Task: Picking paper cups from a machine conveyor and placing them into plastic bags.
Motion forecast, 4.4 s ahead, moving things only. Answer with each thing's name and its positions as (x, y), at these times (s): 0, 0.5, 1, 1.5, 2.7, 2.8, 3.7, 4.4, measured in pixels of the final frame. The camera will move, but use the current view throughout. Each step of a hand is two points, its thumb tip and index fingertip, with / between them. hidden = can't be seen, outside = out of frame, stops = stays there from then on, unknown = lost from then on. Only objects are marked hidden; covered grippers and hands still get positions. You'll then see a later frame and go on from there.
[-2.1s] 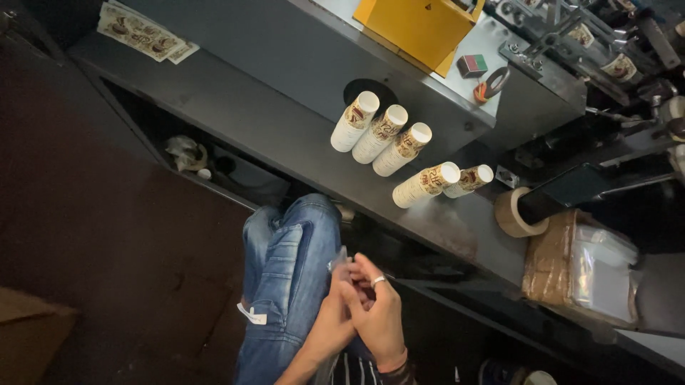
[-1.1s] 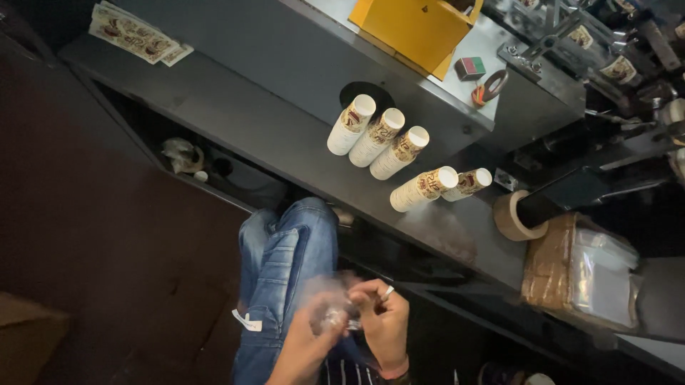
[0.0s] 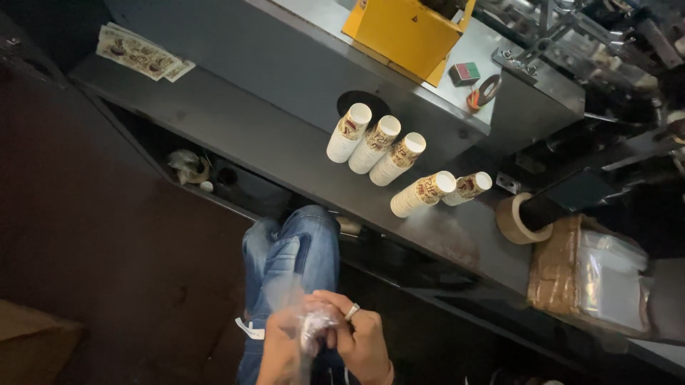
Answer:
stack of printed paper cups: (422, 195) (422, 195) (422, 195) (429, 187) (310, 344) (309, 347) hidden hidden
bundle of clear plastic bags: (287, 310) (282, 312) (338, 271) (398, 228) (273, 305) (273, 307) hidden (297, 315)
clear plastic bag: (317, 327) (320, 343) (350, 358) (443, 173) (308, 340) (307, 343) hidden hidden
left hand: (324, 317)/(328, 308) (307, 339)/(309, 341) (335, 352)/(340, 353) (412, 190)/(415, 191) (293, 332)/(297, 315) (295, 331)/(299, 321) (274, 332)/(269, 303) (302, 339)/(291, 284)
right hand: (331, 305)/(318, 297) (339, 313)/(341, 333) (352, 344)/(353, 341) (449, 174)/(447, 160) (315, 300)/(308, 282) (313, 310)/(304, 298) (338, 306)/(323, 289) (292, 333)/(298, 335)

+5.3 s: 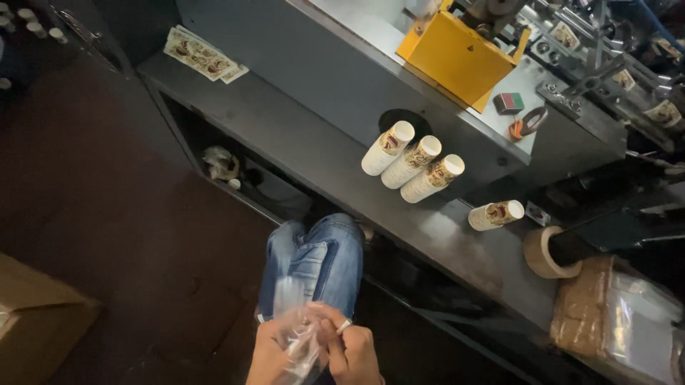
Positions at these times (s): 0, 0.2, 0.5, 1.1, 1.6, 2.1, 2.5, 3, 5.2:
stack of printed paper cups: (432, 179) (432, 179) (432, 179) (432, 179) (421, 198) (346, 332) (320, 345) (261, 375) hidden
bundle of clear plastic bags: (289, 310) (279, 317) (283, 324) (339, 294) (392, 249) (355, 268) (311, 318) (236, 348) (359, 283)
clear plastic bag: (303, 348) (304, 349) (305, 355) (378, 321) (434, 189) (346, 332) (324, 340) (260, 376) hidden
left hand: (312, 334)/(318, 324) (297, 343)/(308, 335) (307, 337)/(307, 343) (372, 300)/(373, 310) (401, 203)/(401, 206) (374, 277)/(374, 284) (323, 353)/(330, 338) (242, 372)/(244, 349) (377, 284)/(383, 287)
right hand: (324, 317)/(310, 310) (333, 311)/(321, 317) (340, 329)/(334, 345) (398, 311)/(395, 308) (428, 200)/(428, 184) (407, 297)/(382, 299) (351, 325)/(338, 334) (300, 345)/(290, 331) unknown

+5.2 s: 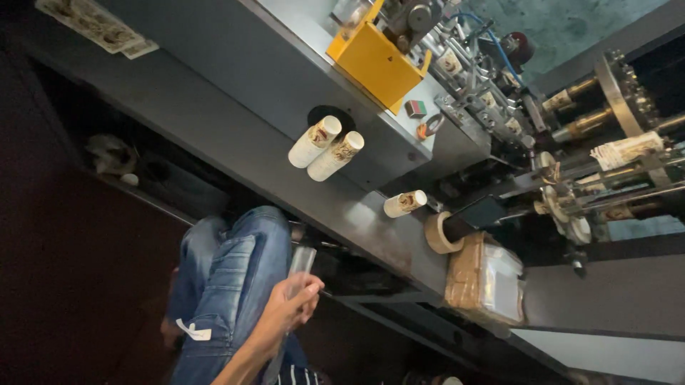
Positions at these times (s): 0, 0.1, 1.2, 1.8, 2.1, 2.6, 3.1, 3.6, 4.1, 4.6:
short stack of printed paper cups: (405, 203) (405, 203) (405, 203) (411, 210) (357, 269) (317, 302) (321, 293) (322, 293) (318, 291) (312, 287)
stack of printed paper cups: hidden hidden (378, 259) (453, 181) (414, 242) (367, 254) (413, 212) (367, 176) stops
bundle of clear plastic bags: (293, 287) (293, 285) (311, 297) (311, 294) (304, 304) (289, 317) (291, 321) (291, 319) (289, 319) (287, 316)
left hand: (314, 286)/(320, 288) (315, 284)/(323, 282) (322, 302)/(333, 303) (326, 302)/(332, 301) (311, 289)/(317, 276) (309, 289)/(324, 285) (314, 290)/(324, 289) (314, 290)/(326, 291) (313, 288)/(327, 290) (305, 280)/(323, 279)

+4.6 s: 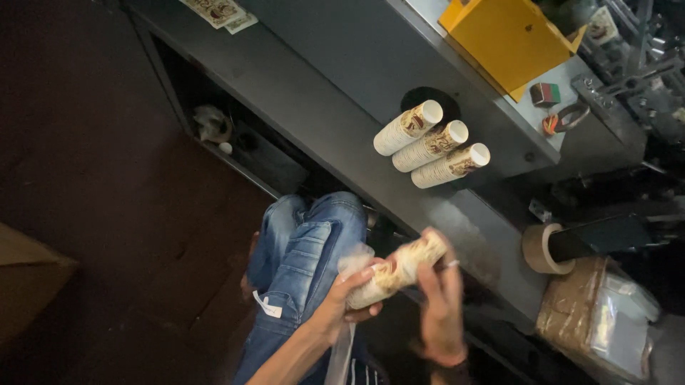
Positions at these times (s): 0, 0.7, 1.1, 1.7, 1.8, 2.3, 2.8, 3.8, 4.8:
short stack of printed paper cups: (380, 281) (454, 259) (497, 206) (513, 189) stops
stack of printed paper cups: (449, 166) (449, 166) (449, 166) (449, 166) (449, 166) (458, 190) (476, 212) (521, 233) (519, 242)
bundle of clear plastic bags: (348, 302) (364, 288) stops
left hand: (371, 271)/(388, 272) (376, 268)/(393, 273) (381, 275)/(393, 277) (384, 279)/(392, 286) stops
right hand: (425, 264)/(428, 233) (427, 260)/(443, 242) (459, 212)/(484, 209) (470, 217)/(510, 211) (456, 208)/(494, 195) (455, 190)/(480, 170) (473, 218)/(482, 209) (500, 237)/(523, 226) (488, 237)/(524, 224)

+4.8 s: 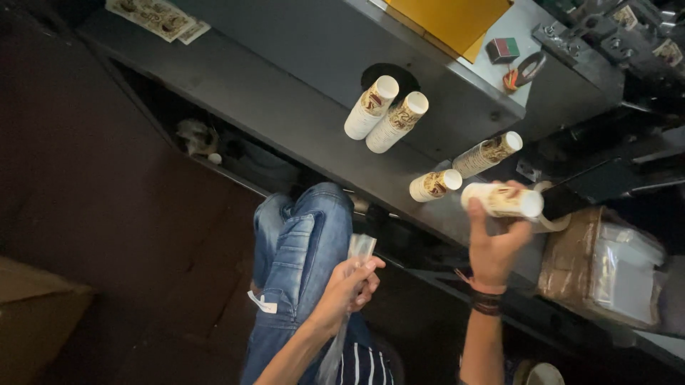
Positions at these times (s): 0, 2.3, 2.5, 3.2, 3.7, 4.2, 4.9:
stack of printed paper cups: (501, 200) (436, 156) (436, 156) (436, 156) (436, 156) (428, 200) (289, 320)
bundle of clear plastic bags: (353, 274) (261, 286) (261, 286) (298, 311) (383, 218) (370, 240) (270, 306)
clear plastic bag: hidden (306, 318) (293, 318) (362, 280) (426, 245) (439, 199) (295, 310)
left hand: (372, 261)/(381, 266) (283, 304)/(295, 306) (291, 321)/(298, 299) (305, 336)/(304, 343) (414, 227)/(414, 233) (392, 208)/(397, 208) (290, 326)/(292, 300)
right hand: (468, 201)/(505, 180) (319, 304)/(303, 307) (305, 298)/(292, 288) (314, 327)/(317, 328) (454, 202)/(451, 203) (421, 207)/(432, 195) (336, 254)/(318, 263)

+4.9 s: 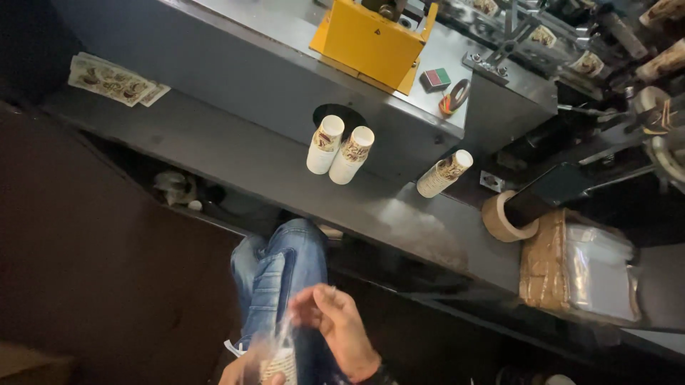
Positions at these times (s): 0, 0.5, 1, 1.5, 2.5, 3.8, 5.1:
bundle of clear plastic bags: (257, 353) (248, 350) (240, 346) (230, 343) (231, 346) (243, 347) (253, 344)
right hand: (315, 293)/(298, 304) (259, 347)/(254, 331) (286, 338)/(265, 334) (274, 339)/(259, 347) (255, 342)/(255, 334) (251, 349)/(257, 346) (263, 354)/(256, 348)

